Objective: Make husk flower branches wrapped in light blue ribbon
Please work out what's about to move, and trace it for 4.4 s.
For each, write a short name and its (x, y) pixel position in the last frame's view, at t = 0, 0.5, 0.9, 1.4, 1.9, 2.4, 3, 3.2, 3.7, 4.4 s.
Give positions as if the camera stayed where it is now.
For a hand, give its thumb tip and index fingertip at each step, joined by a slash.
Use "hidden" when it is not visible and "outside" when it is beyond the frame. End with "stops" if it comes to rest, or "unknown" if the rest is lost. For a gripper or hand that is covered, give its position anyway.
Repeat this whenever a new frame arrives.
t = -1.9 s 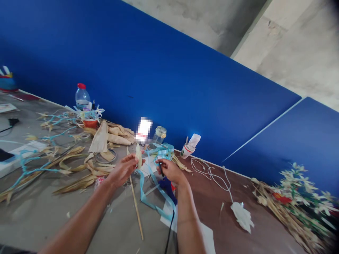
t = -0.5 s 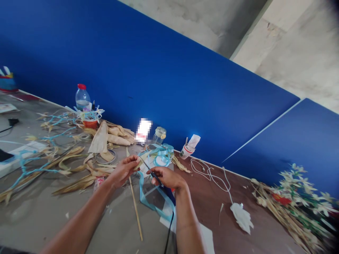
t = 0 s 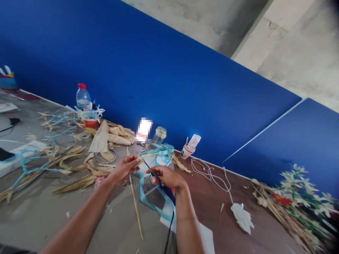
black-handled scissors: (150, 169) (149, 169) (148, 168) (147, 168) (147, 168) (151, 166) (155, 157) (157, 157) (159, 156) (163, 154)
small pale corn husk piece: (142, 159) (142, 159) (141, 159) (142, 158) (141, 158) (140, 160) (145, 165) stops
left hand: (141, 159)/(139, 161) (141, 159)/(140, 161) (140, 158)/(139, 160) (140, 158)/(138, 160) (139, 157)/(137, 160) (139, 158)/(138, 160) (144, 162)/(145, 157) (145, 162)/(145, 158) (146, 164)/(146, 158) (143, 160)/(145, 163)
right hand: (151, 180)/(145, 174) (149, 179)/(143, 173) (149, 177)/(143, 172) (147, 176)/(142, 171) (146, 177)/(141, 172) (149, 171)/(147, 167) (147, 162)/(152, 155) (151, 161)/(153, 154) (154, 160)/(157, 152) (155, 158)/(160, 150)

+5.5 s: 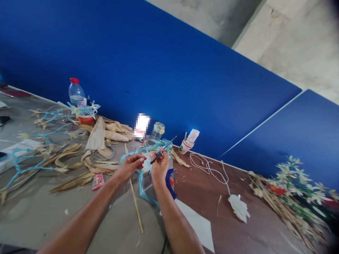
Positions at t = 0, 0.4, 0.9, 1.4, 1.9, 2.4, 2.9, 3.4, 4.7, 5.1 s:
black-handled scissors: (161, 152) (155, 155) (152, 154) (153, 153) (157, 151) (151, 155) (139, 162) stops
small pale corn husk piece: (147, 162) (144, 161) (140, 160) (145, 160) (147, 161) (141, 159) (134, 153) stops
left hand: (145, 159)/(145, 159) (143, 157)/(141, 159) (138, 154)/(136, 155) (146, 160)/(143, 153) (147, 162)/(145, 160) (142, 157)/(139, 159) (135, 153)/(134, 155) stops
right hand: (152, 154)/(158, 148) (146, 157)/(152, 151) (144, 158)/(149, 151) (146, 156)/(151, 149) (150, 155)/(155, 148) (144, 159)/(146, 152) (136, 168)/(135, 162) (137, 169)/(134, 164) stops

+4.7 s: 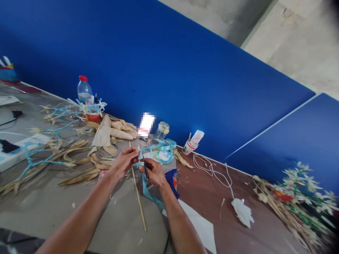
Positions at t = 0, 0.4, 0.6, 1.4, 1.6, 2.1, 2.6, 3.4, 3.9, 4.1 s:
black-handled scissors: (144, 161) (144, 161) (144, 160) (144, 161) (149, 160) (156, 156) (158, 153) (160, 153) (160, 152) (163, 153)
small pale corn husk piece: (139, 150) (139, 151) (139, 151) (139, 151) (139, 151) (145, 156) (148, 162) stops
left hand: (140, 152)/(138, 153) (140, 152)/(138, 154) (141, 152)/(138, 154) (141, 152)/(138, 154) (141, 152)/(139, 153) (145, 155)/(144, 157) (149, 161)/(147, 163) (148, 158)/(147, 160) (150, 163)/(146, 165) (150, 162)/(145, 165)
right hand: (140, 168)/(139, 163) (141, 168)/(139, 164) (141, 169)/(139, 164) (141, 168)/(139, 162) (144, 164)/(143, 158) (149, 157)/(151, 152) (149, 158)/(153, 149) (152, 156)/(156, 149) (152, 156)/(156, 149) (156, 154)/(160, 148)

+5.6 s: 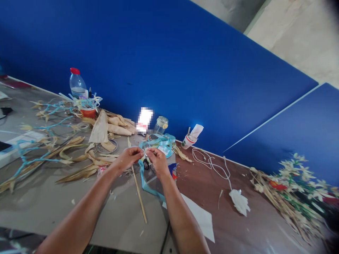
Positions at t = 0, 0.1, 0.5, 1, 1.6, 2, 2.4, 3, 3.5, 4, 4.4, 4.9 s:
small pale corn husk piece: (145, 152) (145, 153) (146, 153) (152, 153) (151, 153) (151, 152) (145, 156) (148, 152) (144, 154) (145, 155) (147, 155) (150, 155)
left hand: (146, 154)/(143, 158) (146, 156)/(143, 158) (147, 157)/(144, 160) (136, 167)/(132, 169) (136, 170)/(136, 171) (144, 155)/(141, 158) (146, 155)/(143, 158) (148, 152)/(148, 150) (144, 147)/(142, 151) (147, 155)/(146, 157) (146, 154)/(146, 155) (149, 158)/(148, 156)

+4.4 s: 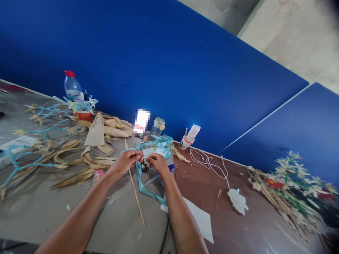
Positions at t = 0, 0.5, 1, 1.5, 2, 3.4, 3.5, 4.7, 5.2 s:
blue hot glue gun: (171, 169) (171, 169) (171, 169) (168, 175) (165, 179) (181, 161) (179, 163) (154, 169) (154, 169)
left hand: (143, 156)/(143, 157) (145, 160)/(145, 158) (147, 162)/(147, 161) (146, 160)/(146, 159) (142, 154)/(142, 153) (141, 153)/(141, 152) (141, 153)/(141, 152) (144, 157)/(144, 155) (145, 157)/(145, 156)
right hand: (146, 158)/(147, 161) (150, 154)/(151, 156) (149, 154)/(151, 156) (153, 149)/(152, 152) (167, 166)/(168, 167) (179, 166)/(185, 160) (185, 162)/(178, 159) (153, 174)/(151, 177) (152, 172)/(151, 176)

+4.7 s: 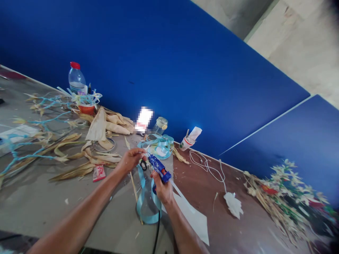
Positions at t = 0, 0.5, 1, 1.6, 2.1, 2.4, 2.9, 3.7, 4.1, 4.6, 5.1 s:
small pale corn husk piece: (146, 153) (147, 154) (148, 154) (148, 154) (147, 154) (147, 154) (147, 154) (147, 154) (148, 154) (147, 153) (144, 145)
blue hot glue gun: (158, 168) (159, 168) (158, 169) (157, 169) (155, 170) (154, 171) (154, 171) (155, 171) (157, 170) (173, 166) (170, 175)
right hand: (154, 173)/(152, 176) (153, 171)/(152, 175) (151, 172)/(151, 173) (151, 173)/(154, 176) (150, 174)/(155, 177) (149, 174)/(154, 177) (149, 175)/(155, 177) (150, 175)/(155, 177) (152, 174)/(156, 178) (167, 170)/(168, 170) (170, 182)/(174, 177)

